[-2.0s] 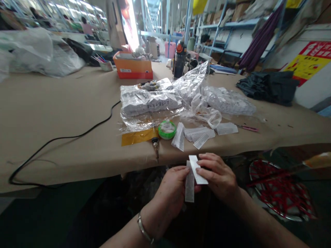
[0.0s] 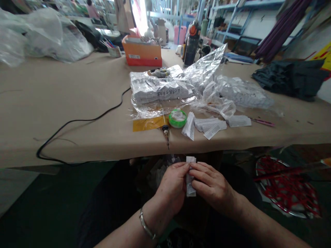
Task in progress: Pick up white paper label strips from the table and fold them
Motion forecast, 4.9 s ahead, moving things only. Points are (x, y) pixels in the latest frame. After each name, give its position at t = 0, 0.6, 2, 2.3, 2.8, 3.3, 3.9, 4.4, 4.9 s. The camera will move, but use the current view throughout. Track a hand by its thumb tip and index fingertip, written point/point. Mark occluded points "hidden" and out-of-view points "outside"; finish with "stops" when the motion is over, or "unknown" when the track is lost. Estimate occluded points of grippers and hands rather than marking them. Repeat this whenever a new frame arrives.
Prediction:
white printed label strip: (191, 176) (194, 190) (181, 195) (175, 197) (168, 189) (167, 161) (168, 156) (168, 154) (168, 159)
left hand: (196, 164)/(195, 165) (198, 173)/(203, 180) (192, 184)/(193, 190) (185, 177)/(185, 189) (177, 173)/(179, 183) (173, 161)/(175, 167) (166, 153)/(169, 157) (165, 152)/(168, 156) (167, 163)/(169, 158)
right hand: (197, 186)/(193, 187) (196, 171)/(198, 172) (184, 186)/(180, 172) (182, 178)/(180, 170) (172, 171)/(174, 174) (169, 158)/(172, 161) (172, 151)/(173, 154) (171, 151)/(172, 154) (194, 145)/(192, 134)

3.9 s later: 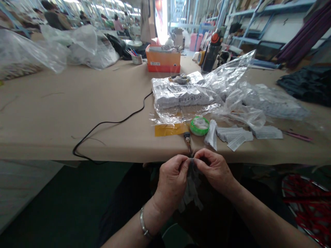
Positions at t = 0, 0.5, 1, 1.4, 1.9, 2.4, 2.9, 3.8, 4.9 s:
translucent white label strip: hidden hidden (213, 140) (219, 168) (215, 186) (220, 188) hidden hidden hidden
white printed label strip: hidden hidden hidden hidden (235, 143) (247, 151) (224, 190) (219, 192) hidden
white printed label strip: hidden hidden hidden hidden hidden hidden hidden (275, 144) (215, 196)
left hand: (189, 162)/(192, 165) (189, 160)/(191, 164) (188, 171)/(189, 166) (215, 167)/(218, 170) (219, 170)/(220, 171) (222, 172)/(226, 174) (228, 172)/(229, 177) (222, 178)/(220, 177) (222, 179)/(221, 183)
right hand: (195, 160)/(195, 163) (195, 159)/(195, 163) (217, 155)/(215, 143) (227, 180)/(221, 178) (239, 152)/(233, 145) (250, 161)/(246, 162) (228, 200)/(223, 203) (281, 155)/(274, 154) (223, 207)/(220, 200)

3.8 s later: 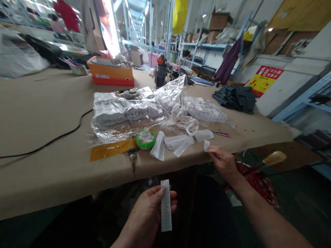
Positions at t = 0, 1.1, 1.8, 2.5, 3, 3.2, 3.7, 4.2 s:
white printed label strip: (207, 146) (158, 214) (156, 227) (154, 232) (152, 233) (149, 233) (142, 236) (137, 208)
left hand: (169, 189)/(168, 189) (164, 192)/(164, 196) (166, 210)/(169, 219) (166, 215)/(166, 230) (166, 219)/(166, 223) (163, 217)/(162, 223) (155, 212)/(154, 226) (146, 203)/(148, 218)
right hand: (211, 154)/(208, 154) (166, 222)/(162, 216) (162, 207)/(161, 200) (162, 214)/(156, 195) (157, 218)/(152, 202) (156, 217)/(151, 198) (151, 211)/(150, 201) (139, 202)/(144, 205)

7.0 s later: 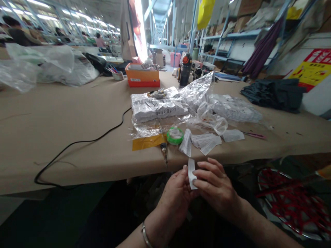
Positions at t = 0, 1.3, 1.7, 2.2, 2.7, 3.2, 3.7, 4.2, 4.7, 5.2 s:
white printed label strip: (208, 148) (192, 187) (192, 191) hidden hidden hidden hidden hidden hidden hidden
white printed label strip: hidden hidden (235, 145) (188, 194) (189, 204) outside outside (179, 234) (168, 188) (168, 176)
left hand: (190, 168)/(195, 172) (195, 177)/(194, 176) (195, 179)/(194, 179) (193, 183)/(190, 182) (194, 188)/(197, 191) (204, 229)/outside (196, 238)/outside (187, 219)/(190, 237) (171, 190)/(174, 191) (166, 174)/(169, 177)
right hand: (200, 184)/(193, 184) (223, 153)/(226, 139) (237, 155)/(233, 153) (193, 205)/(189, 207) (199, 198)/(195, 181) (206, 238)/(187, 217) outside/(186, 228) (182, 215)/(184, 218) (170, 186)/(173, 189) (169, 173)/(171, 176)

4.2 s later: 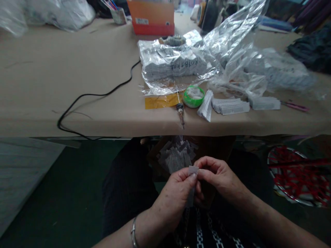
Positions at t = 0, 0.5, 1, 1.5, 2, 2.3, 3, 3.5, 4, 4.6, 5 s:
white printed label strip: (192, 183) (182, 146) (183, 136) (182, 134) (182, 138) hidden hidden hidden hidden hidden hidden
translucent white label strip: hidden hidden hidden hidden hidden hidden (210, 115) (211, 134) (200, 152) (201, 155) (199, 155)
left hand: (200, 173)/(203, 187) (186, 149)/(189, 150) (181, 133)/(184, 137) (180, 131)/(182, 135) (178, 135)/(181, 140) (175, 141)/(177, 136) (195, 149)/(196, 155) (219, 130)/(216, 133) (207, 142)/(206, 146) (206, 146)/(206, 150) (206, 146)/(204, 150)
right hand: (196, 170)/(196, 172) (186, 145)/(188, 148) (185, 133)/(186, 137) (185, 131)/(185, 134) (186, 138)/(186, 139) (202, 106)/(197, 100) (213, 124)/(208, 121) (222, 140)/(217, 131) (224, 100)/(218, 94) (221, 108)/(224, 100) (217, 108)/(221, 100)

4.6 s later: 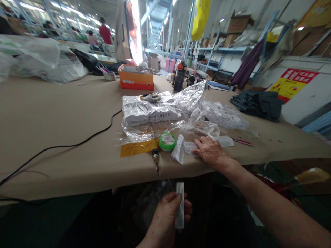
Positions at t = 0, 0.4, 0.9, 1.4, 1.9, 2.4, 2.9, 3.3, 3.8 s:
translucent white label strip: (180, 205) (178, 205) (178, 207) (179, 208) (179, 208) (179, 210) (179, 211) (186, 204) (186, 217)
white printed label strip: hidden hidden hidden hidden hidden hidden (194, 163) (193, 177) (187, 199)
left hand: (184, 192)/(185, 197) (184, 192)/(183, 196) (182, 194)/(182, 198) (185, 196)/(184, 199) (185, 197)/(183, 200) (184, 197)/(184, 199) (184, 196)/(184, 200) (189, 186)/(193, 190) (185, 193)/(192, 194)
right hand: (194, 150)/(195, 142) (189, 151)/(193, 142) (221, 137)/(216, 134) (222, 144)/(216, 140) (221, 139)/(216, 135) (221, 152)/(218, 151) (202, 166)/(196, 163) (201, 173)/(195, 174) (193, 194)/(189, 200)

